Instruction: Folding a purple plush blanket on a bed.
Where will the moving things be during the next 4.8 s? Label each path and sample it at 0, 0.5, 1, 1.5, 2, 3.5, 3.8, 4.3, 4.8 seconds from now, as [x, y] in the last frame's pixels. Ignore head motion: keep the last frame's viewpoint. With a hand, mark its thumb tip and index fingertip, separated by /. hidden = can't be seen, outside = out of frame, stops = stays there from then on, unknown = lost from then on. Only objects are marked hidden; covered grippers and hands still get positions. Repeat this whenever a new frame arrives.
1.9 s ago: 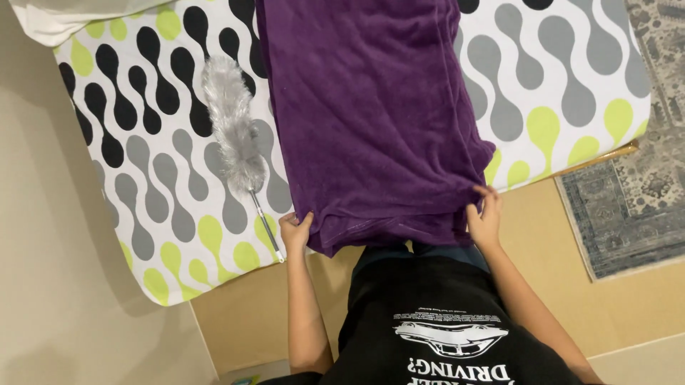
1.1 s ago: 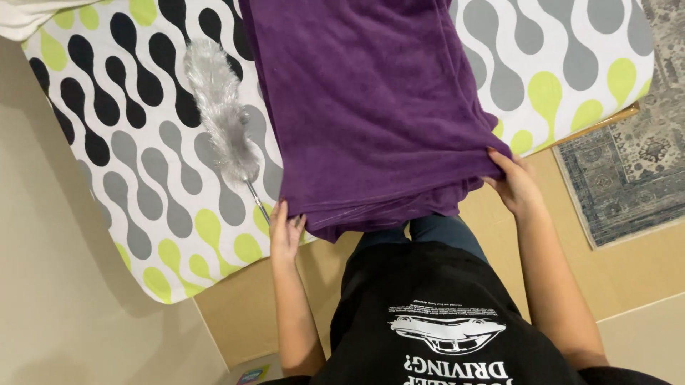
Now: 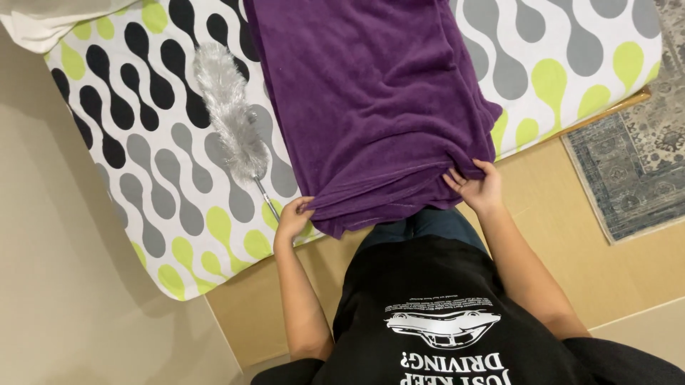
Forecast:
purple plush blanket: [369, 109] [369, 95] [363, 92] [367, 84] [353, 98] [373, 99] [366, 103] [351, 110] [358, 112]
left hand: [314, 209]/[314, 197] [291, 204]/[282, 197] [282, 204]/[281, 199] [259, 204]/[246, 191] [285, 226]/[276, 215] [265, 178]/[250, 162] [281, 210]/[276, 198] [285, 225]/[273, 215] [289, 197]/[283, 203]
right hand: [475, 160]/[465, 153] [490, 137]/[487, 131] [455, 157]/[451, 151] [518, 156]/[520, 141] [487, 195]/[491, 191] [566, 94]/[560, 100] [496, 160]/[497, 167] [475, 189]/[475, 192] [445, 222]/[442, 225]

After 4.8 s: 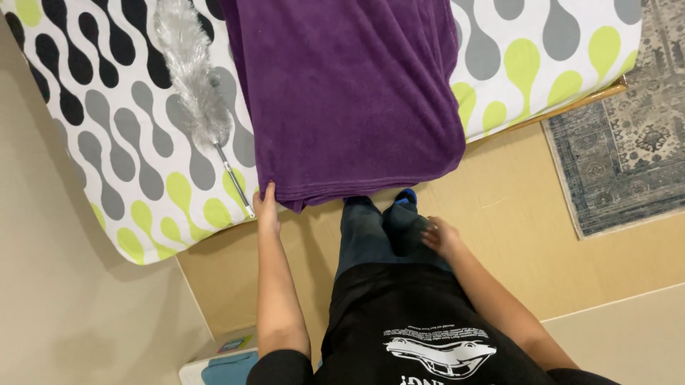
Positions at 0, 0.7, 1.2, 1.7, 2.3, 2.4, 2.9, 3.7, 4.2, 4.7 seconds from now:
purple plush blanket: [348, 96] [324, 88] [337, 68] [338, 61] [333, 45] [330, 40] [325, 20] [292, 57] [287, 58] [275, 62]
left hand: [271, 181]/[266, 186] [248, 184]/[269, 170] [287, 203]/[287, 188] [286, 183]/[281, 173] [289, 136]/[298, 136] [277, 136]/[287, 133] [250, 122]/[254, 121] [222, 166]/[222, 162] [212, 172]/[223, 166] [125, 160]/[126, 144]
right hand: [430, 216]/[427, 219] [357, 161]/[350, 162] [360, 163]/[356, 161] [363, 163]/[358, 161] [369, 162]/[365, 160] [372, 157]/[367, 155] [399, 123]/[378, 125] [370, 146]/[381, 135] [385, 156]/[397, 149] [444, 127]/[461, 118]

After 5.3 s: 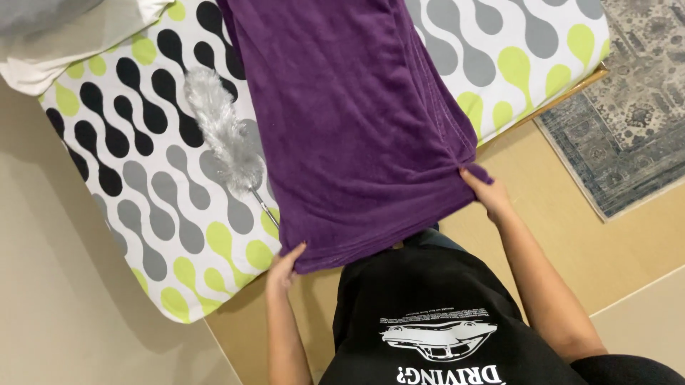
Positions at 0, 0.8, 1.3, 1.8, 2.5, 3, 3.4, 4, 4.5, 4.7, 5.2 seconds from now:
purple plush blanket: [348, 128] [373, 143] [377, 152] [372, 152] [369, 131] [363, 94] [359, 81] [364, 68] [358, 93] [354, 96] [363, 57]
left hand: [301, 244]/[298, 239] [343, 258]/[332, 251] [337, 270]/[336, 270] [332, 270]/[322, 260] [338, 269]/[338, 271] [340, 257]/[340, 254] [342, 274]/[331, 274] [336, 272]/[334, 265] [337, 236]/[314, 222] [328, 239]/[317, 230] [315, 209]/[312, 207]
right hand: [462, 171]/[466, 176] [504, 183]/[499, 189] [531, 186]/[524, 191] [471, 225]/[468, 227] [357, 276]/[345, 259] [346, 266]/[344, 257] [345, 261]/[343, 256] [364, 233]/[359, 233] [439, 213]/[430, 211] [453, 197]/[447, 192] [484, 150]/[486, 147]

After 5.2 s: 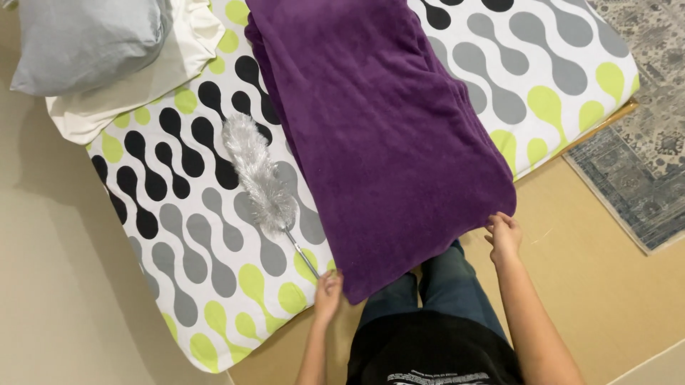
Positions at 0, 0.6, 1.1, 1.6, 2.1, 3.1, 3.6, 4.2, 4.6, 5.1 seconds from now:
purple plush blanket: [380, 141] [376, 153] [381, 145] [382, 152] [384, 156] [386, 168] [392, 172] [390, 168] [389, 164] [388, 161]
left hand: [339, 274]/[334, 272] [338, 238]/[319, 250] [346, 240]/[337, 249] [346, 289]/[348, 294] [340, 255]/[337, 251] [325, 242]/[338, 240] [321, 245]/[326, 241] [341, 228]/[338, 235] [311, 218]/[316, 217] [350, 222]/[341, 230]
right hand: [491, 215]/[491, 213] [453, 155]/[469, 139] [469, 166]/[480, 162] [504, 178]/[510, 167] [491, 192]/[491, 184] [481, 170]/[489, 160] [490, 151]/[492, 152] [469, 168]/[482, 167] [480, 122]/[479, 131] [453, 162]/[479, 158]

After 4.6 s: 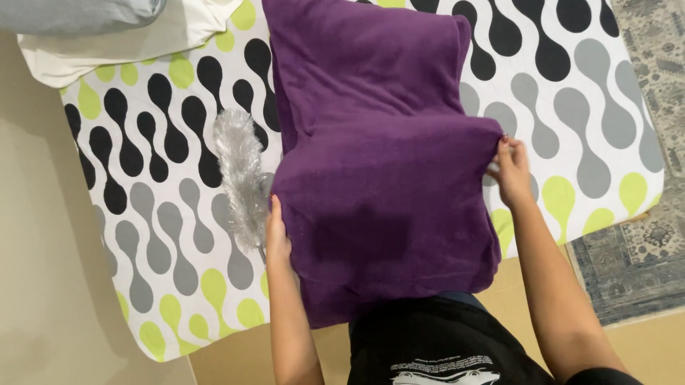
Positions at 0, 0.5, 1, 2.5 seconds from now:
purple plush blanket: [380, 160] [382, 152] [381, 140] [382, 147]
left hand: [273, 197]/[282, 193] [317, 208]/[308, 208] [303, 224]/[310, 217] [297, 224]/[305, 224]
right hand: [501, 145]/[497, 151] [452, 178]/[484, 180] [456, 197]/[479, 192] [475, 220]/[482, 220]

